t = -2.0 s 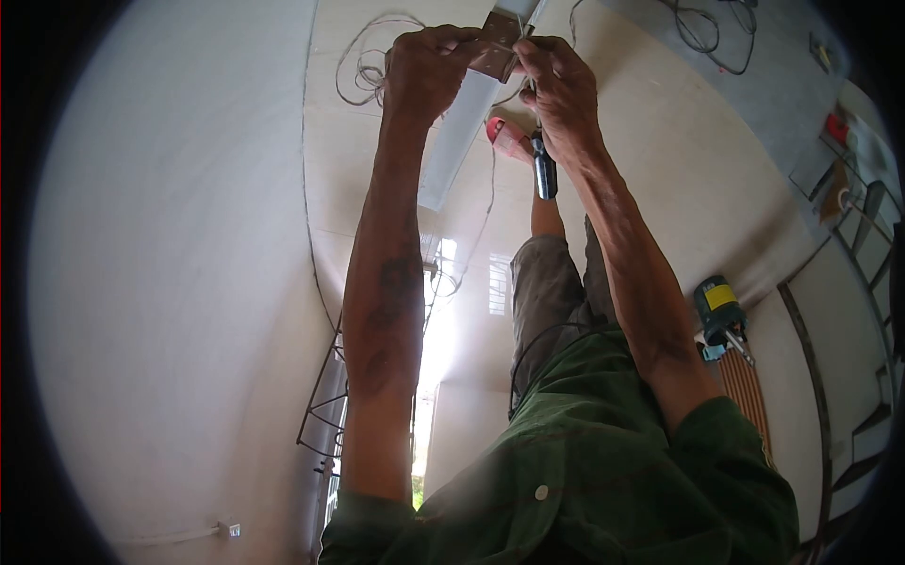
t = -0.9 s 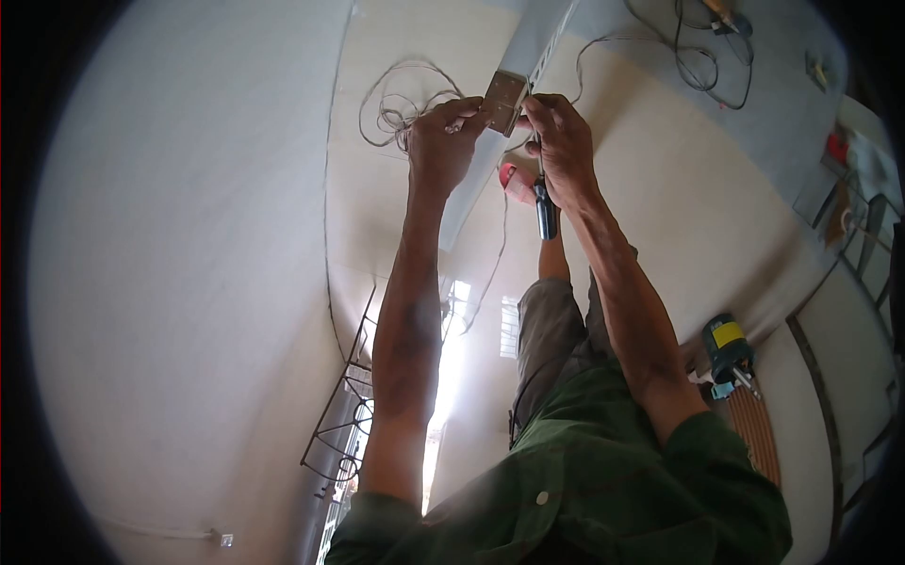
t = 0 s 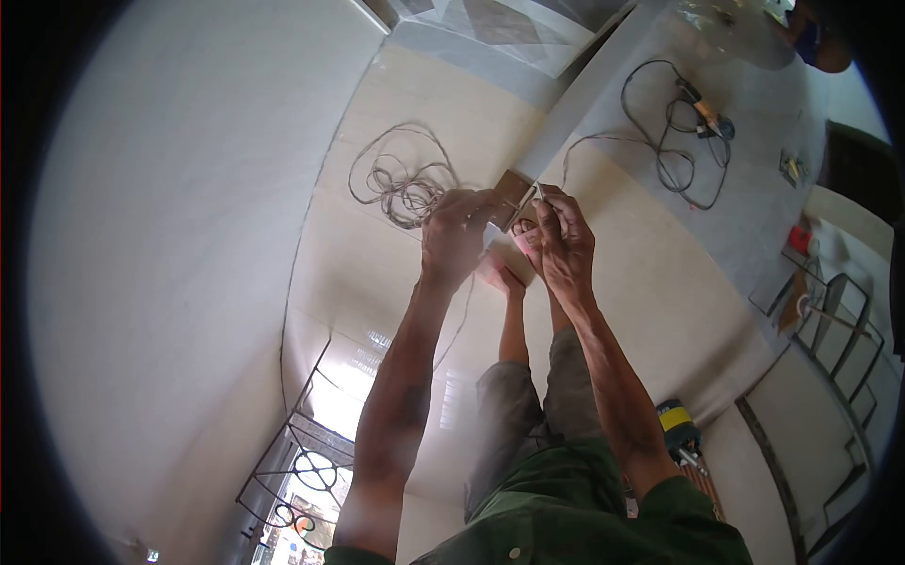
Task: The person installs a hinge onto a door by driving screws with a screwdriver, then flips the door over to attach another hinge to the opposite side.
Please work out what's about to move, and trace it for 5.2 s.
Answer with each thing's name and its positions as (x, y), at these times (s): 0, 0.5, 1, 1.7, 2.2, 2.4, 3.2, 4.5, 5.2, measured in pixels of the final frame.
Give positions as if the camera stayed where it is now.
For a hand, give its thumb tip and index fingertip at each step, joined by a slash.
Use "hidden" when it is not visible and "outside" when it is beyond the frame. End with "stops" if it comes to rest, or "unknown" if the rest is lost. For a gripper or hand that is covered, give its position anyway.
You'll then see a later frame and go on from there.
black-handled screwdriver: (544, 289) (553, 291) (544, 284) (547, 285) (557, 344) (547, 333) (503, 291) (492, 339) (484, 305)
left hand: (487, 207)/(494, 198) (490, 208)/(496, 198) (487, 210)/(493, 196) (493, 206)/(481, 187) (492, 208)/(482, 194) (493, 208)/(485, 196) (493, 209)/(500, 181) stops
right hand: (542, 207)/(539, 194) (541, 209)/(538, 200) (542, 207)/(538, 197) (551, 207)/(548, 204) (551, 249)/(546, 252) (519, 251)/(519, 247) (543, 226)/(536, 222) (534, 255)/(527, 259) (559, 239)/(555, 235)

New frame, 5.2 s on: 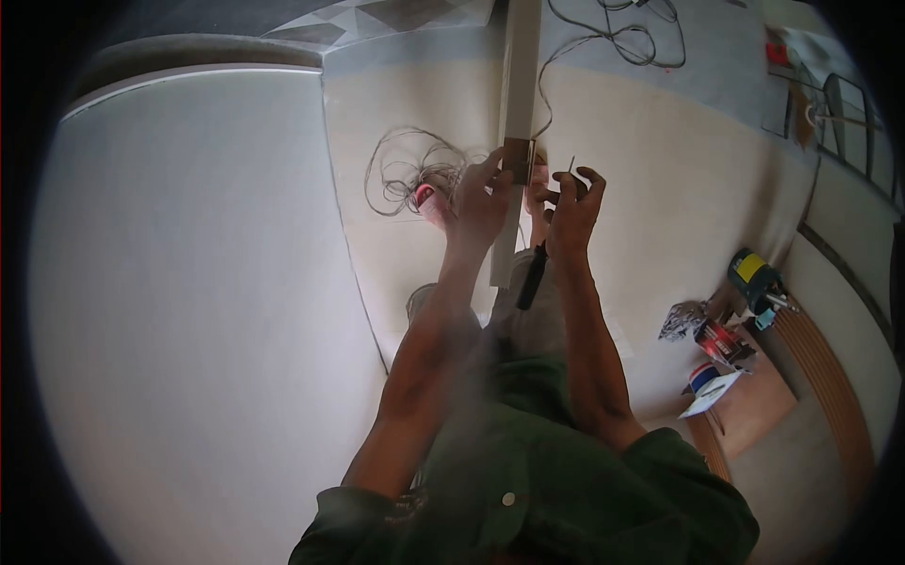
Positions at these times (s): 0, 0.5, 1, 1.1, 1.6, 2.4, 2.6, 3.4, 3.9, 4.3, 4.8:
black-handled screwdriver: (542, 250) (547, 248) (540, 251) (539, 251) (538, 246) (535, 241) (534, 243) (529, 238) (533, 240) (529, 241) (512, 266)
left hand: (507, 173)/(502, 151) (511, 174)/(502, 151) (510, 172)/(502, 151) (511, 172)/(502, 149) (512, 173)/(502, 149) (502, 189)/(490, 172) (528, 258)/(514, 245) (543, 250)/(530, 237) (547, 245)/(533, 235) (541, 250)/(528, 242) (519, 290)/(506, 277)
right hand: (569, 175)/(565, 173) (548, 162)/(551, 164) (524, 159)/(532, 154) (524, 159)/(532, 153) (521, 157)/(531, 156) (520, 151)/(534, 154) (517, 153)/(531, 153) (517, 155)/(535, 156) (519, 154)/(562, 153) (518, 155)/(580, 146) (517, 153)/(571, 142)

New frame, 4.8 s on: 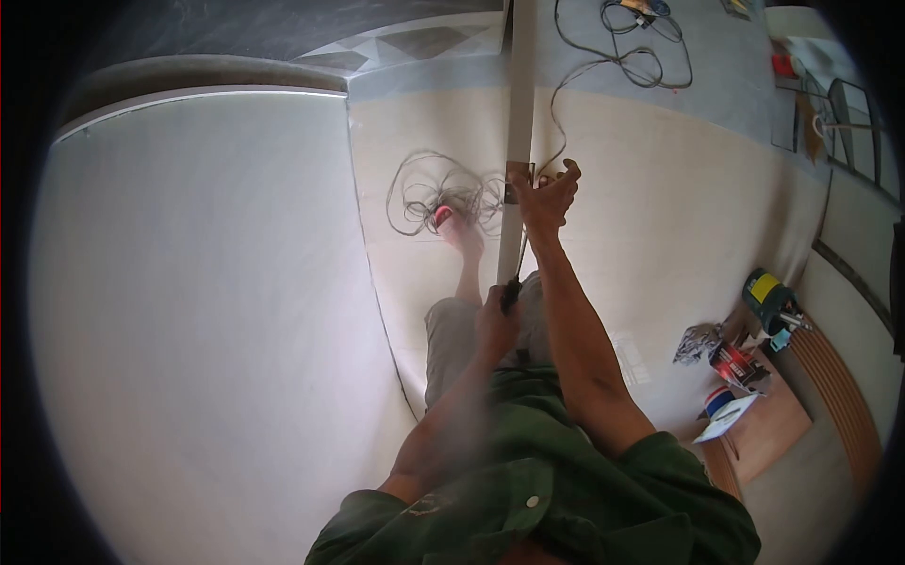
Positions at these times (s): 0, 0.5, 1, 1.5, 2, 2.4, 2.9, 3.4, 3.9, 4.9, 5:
black-handled screwdriver: (515, 280) (483, 286) (479, 259) (477, 254) (477, 258) (490, 268) (487, 317) (499, 255) (482, 260) (491, 257) (490, 252)
left hand: (520, 302)/(509, 289) (486, 312)/(479, 294) (484, 284)/(474, 269) (489, 277)/(473, 262) (489, 280)/(473, 266) (498, 295)/(484, 279) (489, 351)/(476, 314) (516, 281)/(498, 253) (504, 268)/(486, 216) (523, 200)/(523, 184) (524, 193)/(525, 181)
right hand: (517, 176)/(567, 165) (513, 177)/(546, 166) (518, 175)/(526, 167) (514, 174)/(524, 171) (523, 173)/(540, 171) (519, 194)/(505, 194) (512, 235)/(501, 238) (513, 195)/(502, 199) (510, 202)/(494, 206) (514, 197)/(508, 189) (520, 188)/(511, 184)

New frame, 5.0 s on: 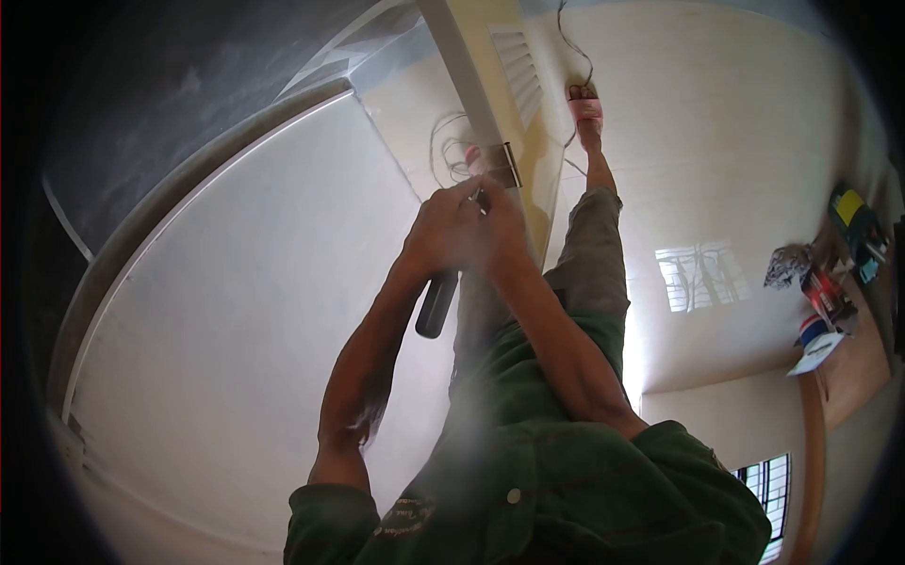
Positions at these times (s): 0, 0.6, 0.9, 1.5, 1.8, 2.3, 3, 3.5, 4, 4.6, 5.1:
black-handled screwdriver: (447, 275) (429, 263) (431, 263) (435, 256) (440, 253) (436, 250) (434, 240) (433, 231) (443, 223) (440, 217) (440, 213)
left hand: (468, 207)/(480, 180) (458, 204)/(466, 183) (456, 201)/(465, 180) (462, 195)/(472, 172) (466, 192)/(475, 170) (468, 192)/(476, 172) (469, 188)/(486, 178) (469, 182)/(463, 155) (430, 186)/(434, 173) (419, 268)/(380, 214) (408, 250)/(368, 202)
right hand: (478, 188)/(473, 183) (489, 176)/(509, 171) (499, 164)/(526, 150) (498, 159)/(510, 149) (498, 157)/(510, 145) (498, 158)/(509, 146) (472, 175)/(465, 170) (478, 164)/(464, 167) (472, 165)/(473, 166) (468, 161)/(477, 170) (456, 170)/(461, 175)

